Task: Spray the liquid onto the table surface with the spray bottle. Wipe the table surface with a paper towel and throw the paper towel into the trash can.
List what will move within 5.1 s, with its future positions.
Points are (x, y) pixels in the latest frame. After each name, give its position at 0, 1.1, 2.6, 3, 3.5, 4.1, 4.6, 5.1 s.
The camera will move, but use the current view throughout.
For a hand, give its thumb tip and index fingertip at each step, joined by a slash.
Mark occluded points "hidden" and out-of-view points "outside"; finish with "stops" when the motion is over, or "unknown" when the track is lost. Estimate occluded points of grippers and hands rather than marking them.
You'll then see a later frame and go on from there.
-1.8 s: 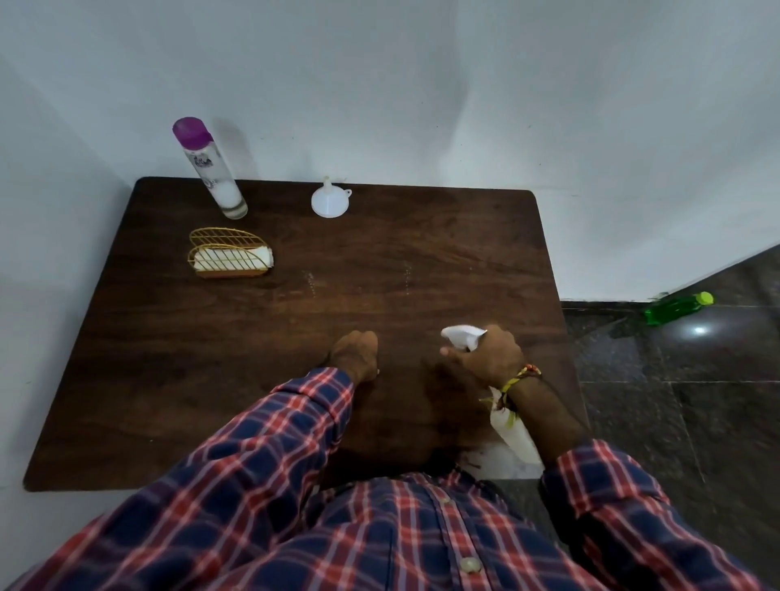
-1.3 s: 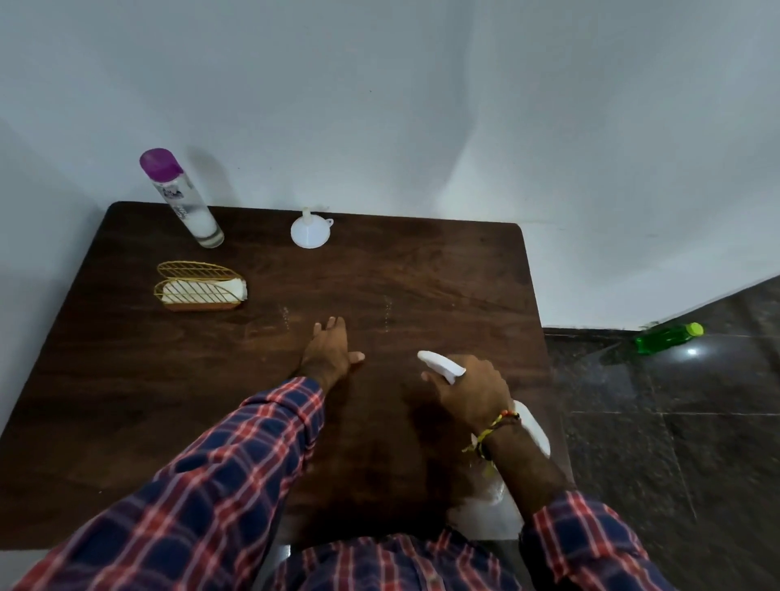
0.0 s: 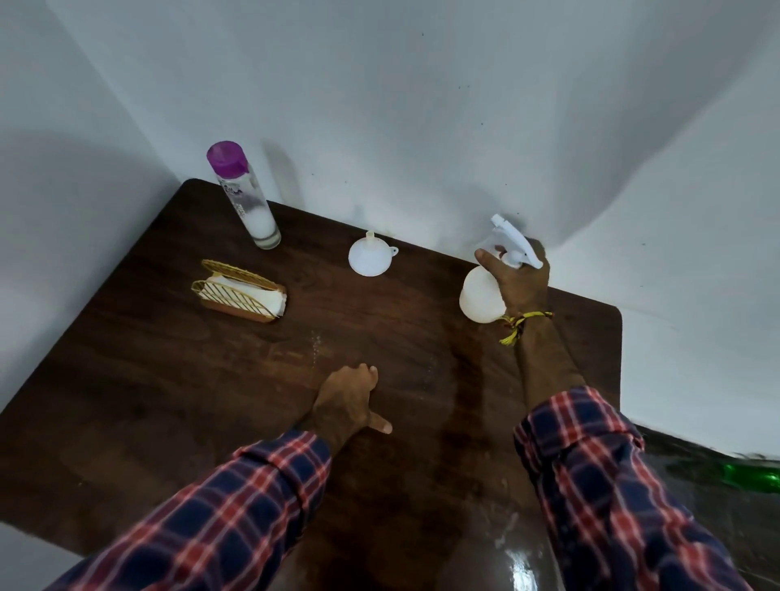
white paper towel: hidden hidden (243, 293) (212, 284) (238, 263) (285, 360) (332, 335) (359, 339)
left hand: (390, 425)/(371, 360) (391, 418)/(372, 362) (215, 445)/(190, 359) (214, 445)/(187, 357) (212, 445)/(187, 358) (215, 442)/(189, 357) (243, 406)/(230, 360) (262, 400)/(248, 357)
right hand: (478, 253)/(503, 244) (513, 317)/(533, 289) (268, 290)/(277, 291) (240, 278)/(242, 278) (250, 238)/(255, 232) (297, 338)/(297, 331) (345, 314)/(346, 308) (342, 362)/(359, 339)

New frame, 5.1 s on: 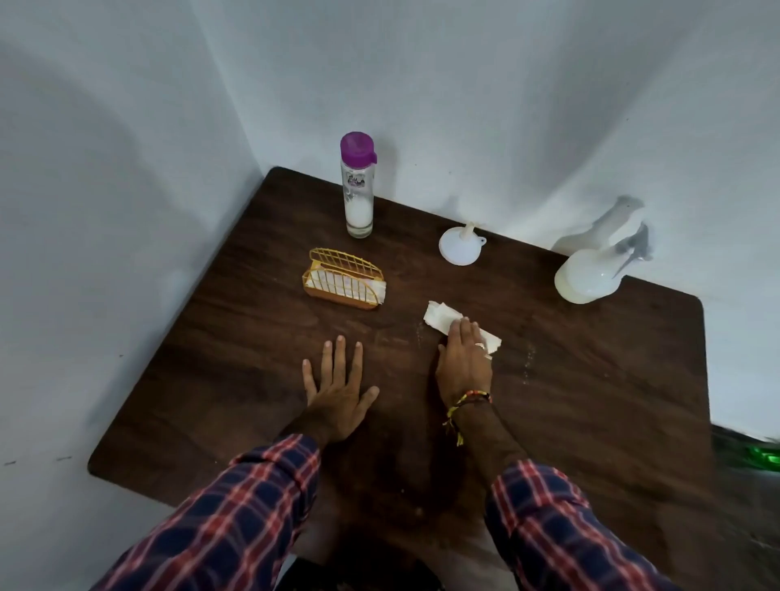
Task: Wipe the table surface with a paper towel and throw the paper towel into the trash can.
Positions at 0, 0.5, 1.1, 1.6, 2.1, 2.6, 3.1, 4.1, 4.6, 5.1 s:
white paper towel: (461, 327) (435, 304) (418, 363) (446, 391) (443, 417) (398, 500) (408, 496) (487, 316) (526, 312) (516, 372)
left hand: (376, 384)/(357, 342) (378, 384)/(356, 345) (375, 379)/(359, 345) (370, 375)/(359, 346) (357, 451)/(354, 403) (370, 479)/(369, 425) (382, 437)/(376, 397) (410, 374)/(392, 345) stops
right hand: (446, 348)/(458, 326) (432, 316)/(434, 304) (392, 389)/(407, 358) (418, 407)/(435, 381) (410, 433)/(435, 403) (354, 538)/(372, 486) (375, 543)/(388, 489) (460, 330)/(473, 306) (508, 324)/(519, 301) (493, 387)/(508, 360)

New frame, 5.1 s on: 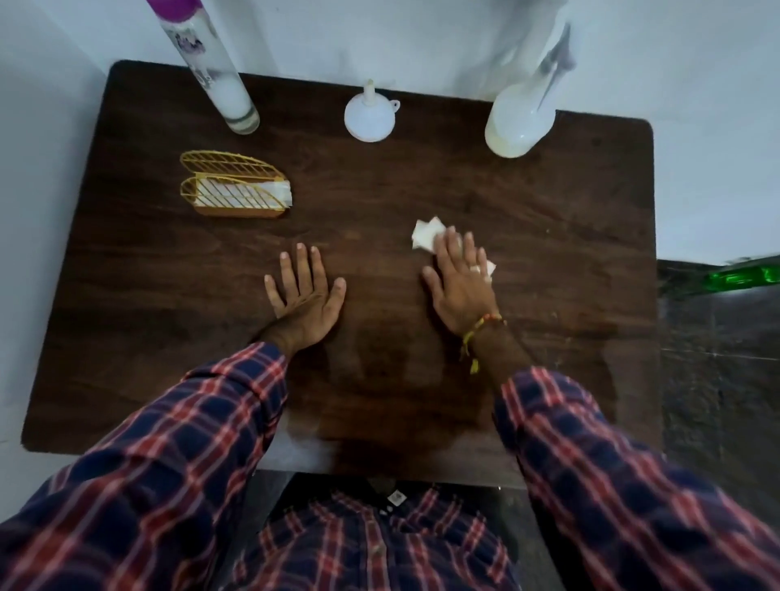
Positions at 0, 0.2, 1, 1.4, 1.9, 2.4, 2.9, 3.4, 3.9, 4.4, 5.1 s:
white paper towel: (451, 249) (393, 314) (410, 402) (462, 384) (493, 330) (544, 235) (500, 225) (404, 351) (404, 352) (504, 370) (763, 339)
left hand: (338, 281)/(313, 253) (338, 281)/(313, 253) (386, 400)/(378, 351) (405, 349)/(394, 308) (424, 298)/(404, 258) (422, 294)/(403, 257) (418, 289)/(394, 257) (351, 381)/(348, 332) (353, 376)/(350, 326) (421, 367)/(423, 326) (670, 279)/(644, 248)
right hand: (428, 270)/(442, 238) (370, 351)/(375, 308) (374, 434)/(386, 390) (424, 410)/(449, 371) (469, 356)/(489, 321) (507, 246)/(533, 227) (472, 242)/(492, 215) (385, 384)/(388, 348) (425, 375)/(442, 373) (531, 377)/(533, 371) (772, 342)/(778, 339)

